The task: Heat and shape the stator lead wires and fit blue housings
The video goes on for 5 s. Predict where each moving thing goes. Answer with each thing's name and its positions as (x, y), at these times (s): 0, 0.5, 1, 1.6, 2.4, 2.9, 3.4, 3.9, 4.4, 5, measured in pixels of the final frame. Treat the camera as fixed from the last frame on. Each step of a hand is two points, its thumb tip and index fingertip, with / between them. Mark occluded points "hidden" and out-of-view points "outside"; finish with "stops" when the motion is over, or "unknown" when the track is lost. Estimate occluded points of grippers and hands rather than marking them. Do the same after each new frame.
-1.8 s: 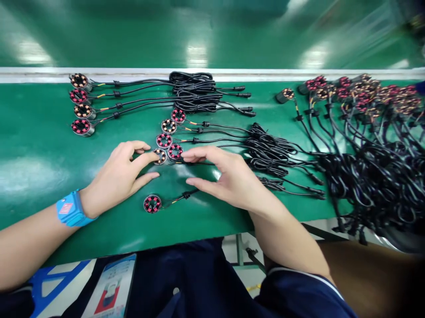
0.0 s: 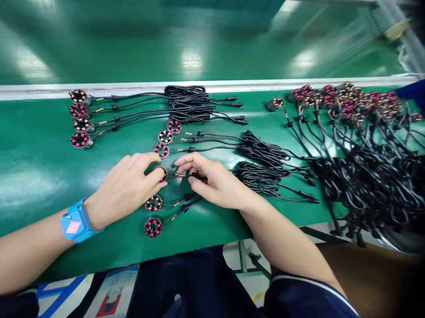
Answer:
red-wound stator with black cable: (153, 227) (153, 227) (153, 227) (153, 227) (153, 227) (153, 227) (153, 227) (153, 227) (155, 203) (204, 165)
copper-wound stator with black cable: (154, 203) (154, 203) (154, 203) (154, 203) (154, 203) (154, 203) (154, 203) (154, 203) (175, 187) (202, 165)
red-wound stator with black cable: (162, 174) (161, 183) (160, 191) (160, 191) (160, 191) (160, 191) (160, 191) (160, 191) (183, 177) (214, 159)
red-wound stator with black cable: (161, 151) (161, 151) (160, 154) (160, 169) (155, 178) (155, 178) (155, 178) (155, 178) (177, 163) (205, 144)
copper-wound stator with black cable: (165, 137) (165, 137) (165, 137) (165, 137) (161, 154) (159, 161) (159, 161) hidden hidden hidden
red-wound stator with black cable: (175, 127) (175, 127) (175, 127) (175, 127) (175, 127) (175, 126) (165, 145) (168, 148) (172, 137) (246, 123)
left hand: (163, 181)/(157, 177) (167, 194)/(158, 187) (160, 163)/(159, 154) (158, 180)/(160, 173) (162, 164)/(160, 158) (167, 138)/(170, 128) (163, 158)/(158, 151) (176, 224)/(179, 152) (169, 207)/(181, 160) (208, 184)/(233, 136)
right hand: (191, 182)/(176, 165) (190, 186)/(178, 163) (187, 163)/(175, 148) (193, 169)/(173, 161) (191, 156)/(187, 153) (197, 146)/(192, 134) (197, 151)/(190, 146) (249, 161)/(267, 128) (238, 209)/(266, 162) (273, 207)/(314, 188)

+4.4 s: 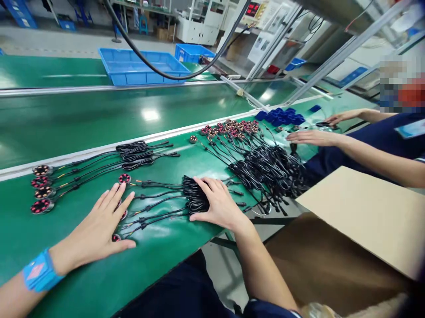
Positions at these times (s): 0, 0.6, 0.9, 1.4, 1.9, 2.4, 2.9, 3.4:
red-wound stator with black cable: (116, 238) (151, 193) (149, 196) (148, 197) (148, 198) hidden hidden hidden
copper-wound stator with black cable: (128, 219) (143, 194) (150, 183) (149, 185) (148, 185) hidden hidden hidden
red-wound stator with black cable: (134, 206) (152, 186) (160, 177) (158, 180) (157, 179) hidden hidden hidden
red-wound stator with black cable: (133, 198) (150, 178) (158, 169) (158, 170) (158, 170) hidden hidden hidden
red-wound stator with black cable: (125, 179) (172, 158) (172, 157) (170, 158) (169, 159) (182, 152) hidden hidden
left hand: (134, 241)/(135, 195) (162, 207)/(170, 167) (151, 190)/(153, 153) (132, 172)/(137, 142) (147, 176)/(152, 156) (186, 193)/(185, 163) (209, 156)/(211, 135) (91, 189)/(64, 162)
right hand: (190, 220)/(195, 178) (217, 210)/(230, 186) (217, 210)/(230, 186) (218, 211)/(231, 186) (217, 211)/(230, 185) (227, 203)/(239, 182) (234, 181)/(254, 166) (151, 174)/(147, 139)

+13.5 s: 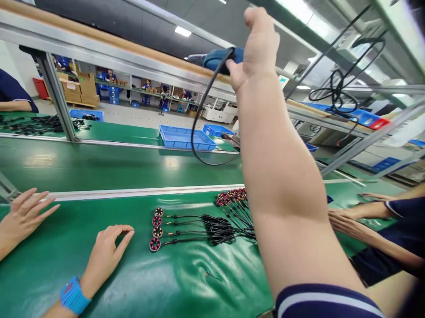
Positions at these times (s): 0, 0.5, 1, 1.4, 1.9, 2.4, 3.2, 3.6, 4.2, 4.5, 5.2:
red-wound stator with black cable: (157, 222) (157, 222) (157, 222) (157, 222) (157, 222) (157, 222) (157, 222) (157, 222) (158, 221) (157, 228) (158, 239)
copper-wound stator with black cable: (157, 232) (157, 232) (157, 232) (157, 232) (157, 232) (157, 232) (158, 232) (157, 238) (156, 252) stops
red-wound stator with black cable: (155, 245) (155, 245) (155, 245) (156, 245) (156, 253) (157, 259) (148, 265) stops
left hand: (134, 233)/(133, 232) (142, 247)/(147, 238) (149, 252)/(153, 237) (155, 257)/(155, 245) (154, 257)/(159, 247) (157, 262)/(161, 254) (160, 240)/(159, 231) (158, 242)/(157, 242) (157, 229)/(157, 220) (156, 233)/(154, 231) (159, 218)/(157, 215)
right hand: (244, 15)/(226, 32) (154, 252)/(157, 236) (155, 251)/(154, 241) (164, 251)/(162, 236) (170, 262)/(161, 239) (168, 266)/(160, 241) (175, 242)/(172, 228) (176, 241)/(168, 229) (179, 230)/(176, 219) (179, 228)/(174, 226) (183, 222)/(182, 221)

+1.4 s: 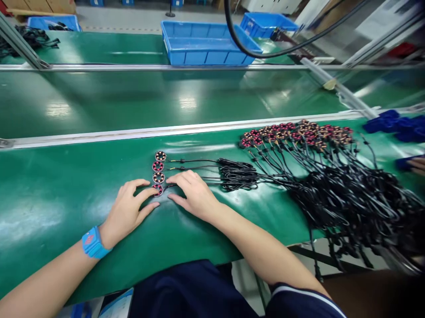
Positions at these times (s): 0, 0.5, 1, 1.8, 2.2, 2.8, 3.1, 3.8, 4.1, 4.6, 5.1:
copper-wound stator with black cable: (161, 156) (161, 156) (161, 156) (161, 156) (161, 156) (161, 156) (161, 156) (161, 158) (159, 163) (158, 169) (159, 172)
red-wound stator with black cable: (158, 167) (158, 167) (158, 167) (158, 167) (158, 167) (159, 166) (158, 173) (158, 185) stops
copper-wound stator with black cable: (159, 178) (159, 178) (159, 178) (159, 177) (158, 184) (156, 198) stops
red-wound stator with black cable: (157, 190) (155, 200) (157, 204) (147, 209) stops
left hand: (156, 201)/(156, 190) (154, 202)/(157, 194) (158, 206)/(162, 200) (160, 187)/(160, 176) (159, 188)/(158, 187) (158, 175)/(158, 165) (157, 179)/(156, 175) (160, 163)/(159, 159) (159, 170)/(157, 166) (164, 183)/(155, 174) (166, 207)/(161, 162)
right hand: (167, 196)/(164, 182) (171, 209)/(162, 185) (169, 212)/(161, 187) (180, 188)/(175, 174) (180, 187)/(170, 175) (185, 175)/(181, 163) (185, 173)/(180, 171) (192, 166)/(191, 165) (193, 164)/(191, 167) (192, 167)/(191, 170) (221, 193)/(225, 150)

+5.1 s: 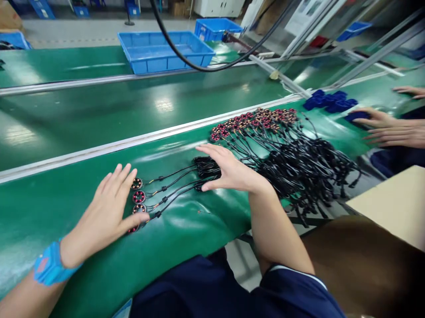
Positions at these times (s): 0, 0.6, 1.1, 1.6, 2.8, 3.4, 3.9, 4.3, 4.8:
copper-wound stator with black cable: (137, 184) hidden hidden hidden (172, 158) (207, 139) stops
red-wound stator with black cable: (139, 197) hidden hidden (167, 165) (170, 166) (203, 144) stops
copper-wound stator with black cable: (139, 209) (153, 189) (163, 175) (162, 174) (164, 176) (198, 152) stops
red-wound stator with black cable: (133, 227) (151, 182) (153, 180) (152, 178) hidden hidden (185, 153) (184, 155) (183, 156)
left hand: (149, 216)/(138, 173) (161, 198)/(165, 164) (179, 161)/(175, 163) (178, 158)/(174, 161) (176, 200)/(173, 159) (201, 151)/(200, 137) (189, 160)/(184, 157) stops
right hand: (200, 189)/(195, 149) (218, 205)/(225, 181) (229, 206)/(237, 186) (230, 206)/(238, 184) (230, 209)/(241, 189) (260, 196)/(264, 186) (264, 201)/(269, 194) (269, 205)/(262, 205) (261, 211)/(261, 220)

